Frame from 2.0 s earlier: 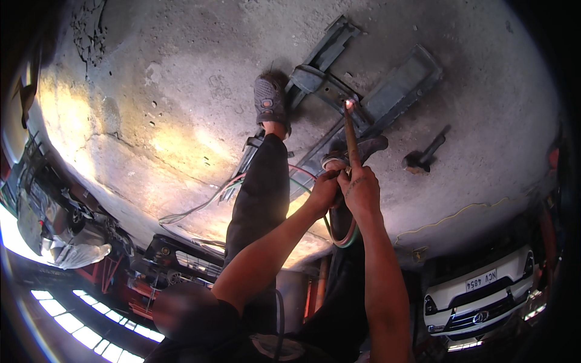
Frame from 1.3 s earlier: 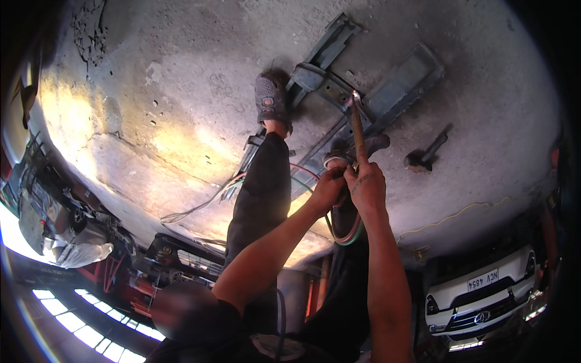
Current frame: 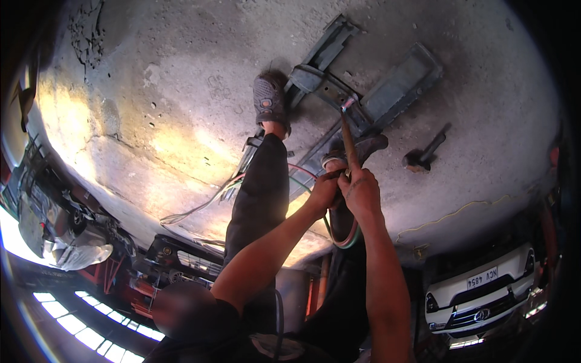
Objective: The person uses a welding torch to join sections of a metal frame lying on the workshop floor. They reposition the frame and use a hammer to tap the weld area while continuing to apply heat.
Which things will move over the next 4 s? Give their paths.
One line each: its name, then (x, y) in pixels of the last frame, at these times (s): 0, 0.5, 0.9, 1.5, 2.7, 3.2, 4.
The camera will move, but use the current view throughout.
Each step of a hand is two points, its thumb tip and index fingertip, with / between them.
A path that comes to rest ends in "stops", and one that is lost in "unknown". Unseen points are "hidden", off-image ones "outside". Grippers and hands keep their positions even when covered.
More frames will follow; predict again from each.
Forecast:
left hand: (345, 191)/(346, 182) (344, 190)/(345, 182) (345, 193)/(347, 184) (346, 191)/(346, 182) (344, 185)/(347, 182) (338, 186)/(344, 180) (323, 180)/(324, 175)

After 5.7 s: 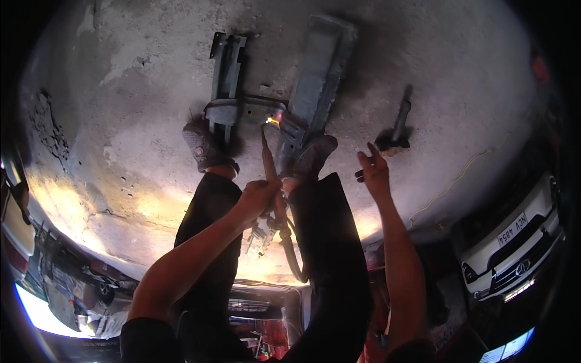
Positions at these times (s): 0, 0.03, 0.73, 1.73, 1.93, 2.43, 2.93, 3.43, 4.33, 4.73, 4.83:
brass gas welding torch: (272, 181) (274, 179) (273, 172) (277, 179) (265, 164) (269, 179) (273, 180) (271, 181) (272, 182) (279, 169) (278, 174)
short-handled sledgehammer: (397, 131) (397, 131) (395, 144) (326, 173) (291, 212) (323, 154) (195, 267) (323, 150) (328, 155) (273, 245) (263, 253)
left hand: (280, 182)/(280, 195) (280, 182)/(280, 194) (280, 181)/(278, 191) (280, 185)/(279, 195) (276, 188)/(276, 192) (278, 187)/(276, 196) (275, 193)/(274, 196) (278, 195)/(279, 203) stops
right hand: (353, 163)/(358, 154) (372, 152)/(372, 148) (389, 146)/(388, 144) (346, 202)/(353, 198) (325, 230)/(329, 218) (353, 178)/(360, 170) (262, 248)/(261, 240) (354, 183)/(360, 174) (352, 184)/(359, 178) (314, 244)/(321, 235) (305, 235)/(315, 230)

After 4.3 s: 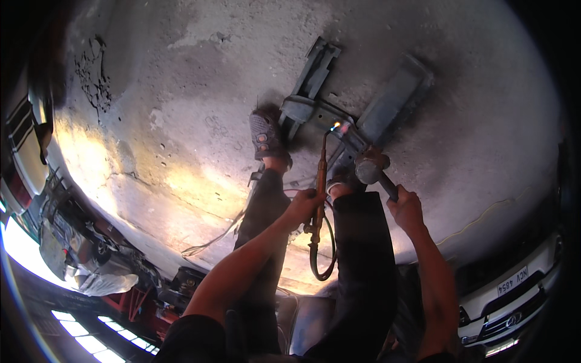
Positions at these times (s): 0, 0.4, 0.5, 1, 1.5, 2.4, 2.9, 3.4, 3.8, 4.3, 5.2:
brass gas welding torch: (320, 186) (329, 176) (326, 180) (329, 192) (328, 189) (324, 163) (329, 160) (328, 184) (328, 187) (335, 139) (336, 161)
short-handled sledgehammer: (378, 172) (329, 236) (319, 243) (360, 197) (364, 173) (335, 219) (335, 201) (367, 168) (367, 183) (350, 205) (361, 205)
left hand: (327, 194)/(324, 202) (327, 200)/(327, 202) (327, 199)/(328, 202) (331, 196)/(328, 205) (331, 197)/(329, 202) (325, 195)/(324, 198) (326, 202)/(326, 200) (327, 193)/(327, 196) (330, 197)/(328, 200) (331, 190)/(331, 190) (335, 191)/(335, 190)
right hand: (390, 202)/(397, 198) (358, 245)/(366, 238) (353, 236)/(363, 233) (381, 223)/(387, 217) (379, 193)/(384, 187) (364, 208)/(370, 205) (363, 227)/(367, 217) (380, 190)/(385, 184) (385, 212)/(388, 205) (372, 207)/(378, 202) (375, 234)/(377, 226)

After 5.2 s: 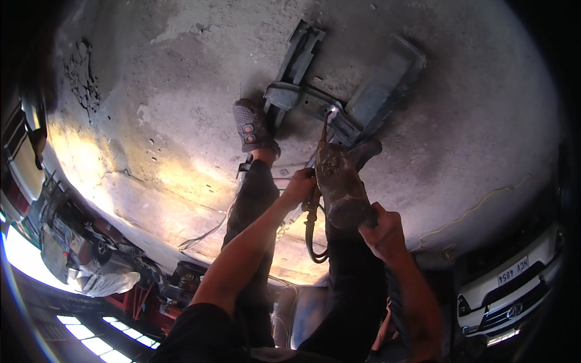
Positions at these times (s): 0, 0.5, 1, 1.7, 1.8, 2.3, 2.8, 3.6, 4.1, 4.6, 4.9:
brass gas welding torch: (321, 147) (325, 160) (324, 165) (324, 165) (324, 165) (324, 163) (325, 160) (324, 164) (321, 170) stops
short-handled sledgehammer: (347, 191) (352, 203) (371, 186) (367, 182) (368, 182) (367, 181) (367, 181) (365, 181) (363, 180) stops
left hand: (322, 177)/(322, 177) (326, 172)/(326, 175) (329, 170)/(324, 175) (329, 171)/(324, 177) (328, 172)/(323, 176) (330, 170)/(324, 174) (330, 167)/(324, 171) (329, 172)/(322, 177) (325, 176)/(321, 181) stops
right hand: (363, 222)/(365, 214) (331, 245)/(335, 244) (343, 219)/(344, 224) (341, 215)/(339, 218) (342, 214)/(339, 217) unknown

